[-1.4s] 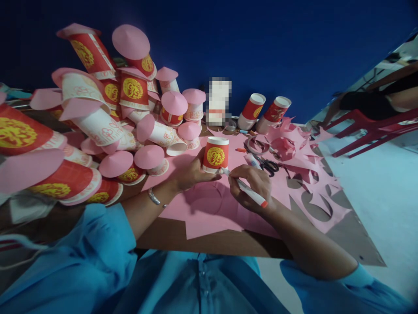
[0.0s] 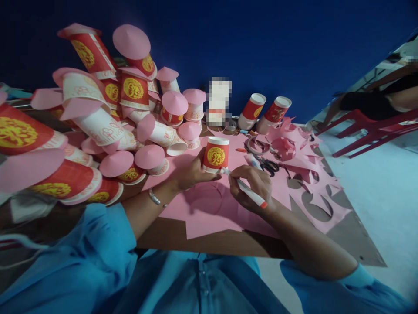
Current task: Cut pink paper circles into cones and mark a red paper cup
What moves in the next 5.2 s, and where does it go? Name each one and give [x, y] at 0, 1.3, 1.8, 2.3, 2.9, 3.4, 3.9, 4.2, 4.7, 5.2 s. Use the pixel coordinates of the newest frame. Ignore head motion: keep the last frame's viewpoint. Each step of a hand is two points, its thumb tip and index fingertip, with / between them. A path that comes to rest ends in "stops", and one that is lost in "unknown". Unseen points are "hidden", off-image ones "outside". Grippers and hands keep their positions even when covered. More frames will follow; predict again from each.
white marker with orange end: [247, 189] [246, 190] [248, 187] [247, 188] [249, 187] [246, 189] [250, 191] [253, 175] [248, 188] [249, 190]
left hand: [224, 177]/[219, 153] [224, 179]/[219, 152] [225, 178]/[220, 154] [223, 179]/[219, 153] [224, 178]/[221, 154] [223, 177]/[219, 153] [222, 176]/[219, 150] [220, 172]/[220, 145] [222, 173]/[220, 148] [221, 175]/[222, 144]
right hand: [232, 176]/[231, 180] [232, 175]/[230, 179] [233, 174]/[231, 177] [233, 174]/[231, 178] [235, 171]/[233, 176] [234, 174]/[232, 180] [232, 176]/[233, 177] [236, 169]/[240, 161] [229, 180]/[231, 176] [232, 177]/[231, 179]

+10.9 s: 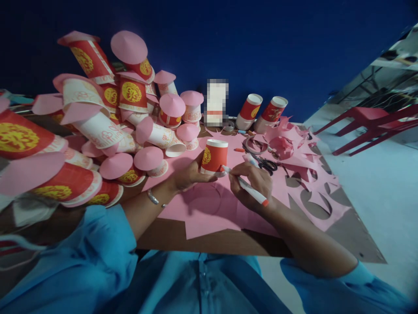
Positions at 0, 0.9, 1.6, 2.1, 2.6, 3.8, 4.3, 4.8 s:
white marker with orange end: [247, 187] [247, 187] [247, 187] [245, 188] [246, 187] [253, 185] [248, 175] [250, 185]
left hand: [219, 179]/[221, 157] [218, 179]/[222, 155] [218, 179]/[221, 155] [218, 179]/[221, 152] [216, 178]/[221, 153] [218, 177]/[220, 152] [216, 172]/[220, 150] [219, 170]/[220, 144]
right hand: [233, 173]/[231, 178] [233, 172]/[231, 179] [234, 172]/[232, 178] [232, 174]/[230, 181] [233, 173]/[230, 179] [234, 175]/[234, 173] [231, 168]/[231, 160] [232, 176]/[231, 172]

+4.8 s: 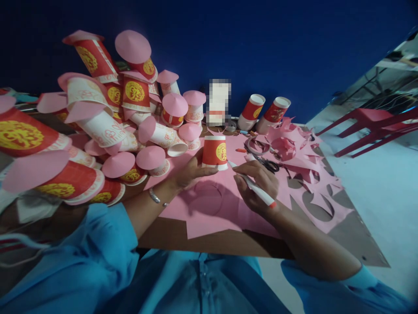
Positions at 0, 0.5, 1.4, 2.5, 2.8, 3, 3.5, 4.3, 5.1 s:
white marker with orange end: [253, 186] [248, 190] [247, 188] [246, 190] [248, 188] [249, 186] [248, 188] stops
left hand: [221, 170]/[222, 144] [220, 173]/[221, 152] [221, 174]/[222, 154] stops
right hand: [234, 176]/[233, 172] [233, 176]/[231, 180] [231, 176]/[231, 182] [231, 177]/[229, 181] [233, 174]/[231, 179] [233, 175]/[232, 179] [234, 175]/[233, 181] stops

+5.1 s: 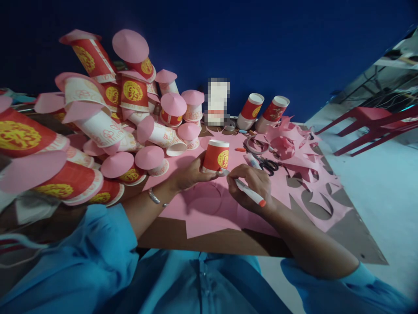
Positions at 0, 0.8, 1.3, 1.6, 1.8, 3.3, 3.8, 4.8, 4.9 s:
white marker with orange end: [245, 189] [246, 187] [246, 188] [247, 187] [248, 186] [246, 187] [245, 189] [244, 162] [245, 162]
left hand: [222, 176]/[221, 157] [222, 177]/[222, 156] [223, 177]/[222, 157] [224, 177]/[223, 158] [224, 177]/[223, 158] [219, 174]/[221, 155] [220, 175]/[220, 155] [211, 163]/[218, 141] [213, 167]/[221, 144]
right hand: [231, 175]/[229, 181] [232, 173]/[229, 178] [233, 174]/[230, 179] [233, 172]/[231, 179] [235, 171]/[232, 178] [235, 173]/[233, 180] [233, 174]/[231, 181] [219, 177]/[237, 139] [220, 176]/[238, 139]

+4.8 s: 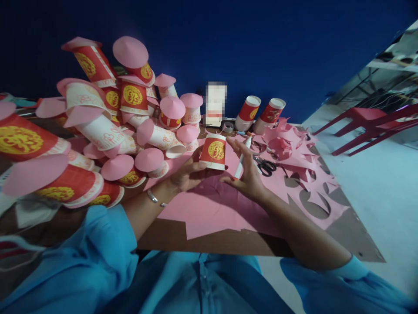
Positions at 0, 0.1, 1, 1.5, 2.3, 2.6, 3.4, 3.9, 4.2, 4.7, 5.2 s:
white marker with orange end: [242, 163] [243, 163] [252, 179] [241, 186] [244, 193] stops
left hand: [210, 165]/[216, 143] [211, 168]/[219, 146] [219, 172]/[221, 158] [219, 174]/[219, 157] [221, 180]/[218, 151] stops
right hand: [218, 178]/[235, 141] [219, 177]/[236, 141] [238, 176]/[236, 154] [227, 181]/[224, 173] [227, 180]/[226, 182] [227, 179]/[224, 180] [228, 179]/[226, 181] [227, 179]/[223, 181] [226, 178]/[223, 181] [229, 176]/[226, 181] [228, 179]/[226, 184]

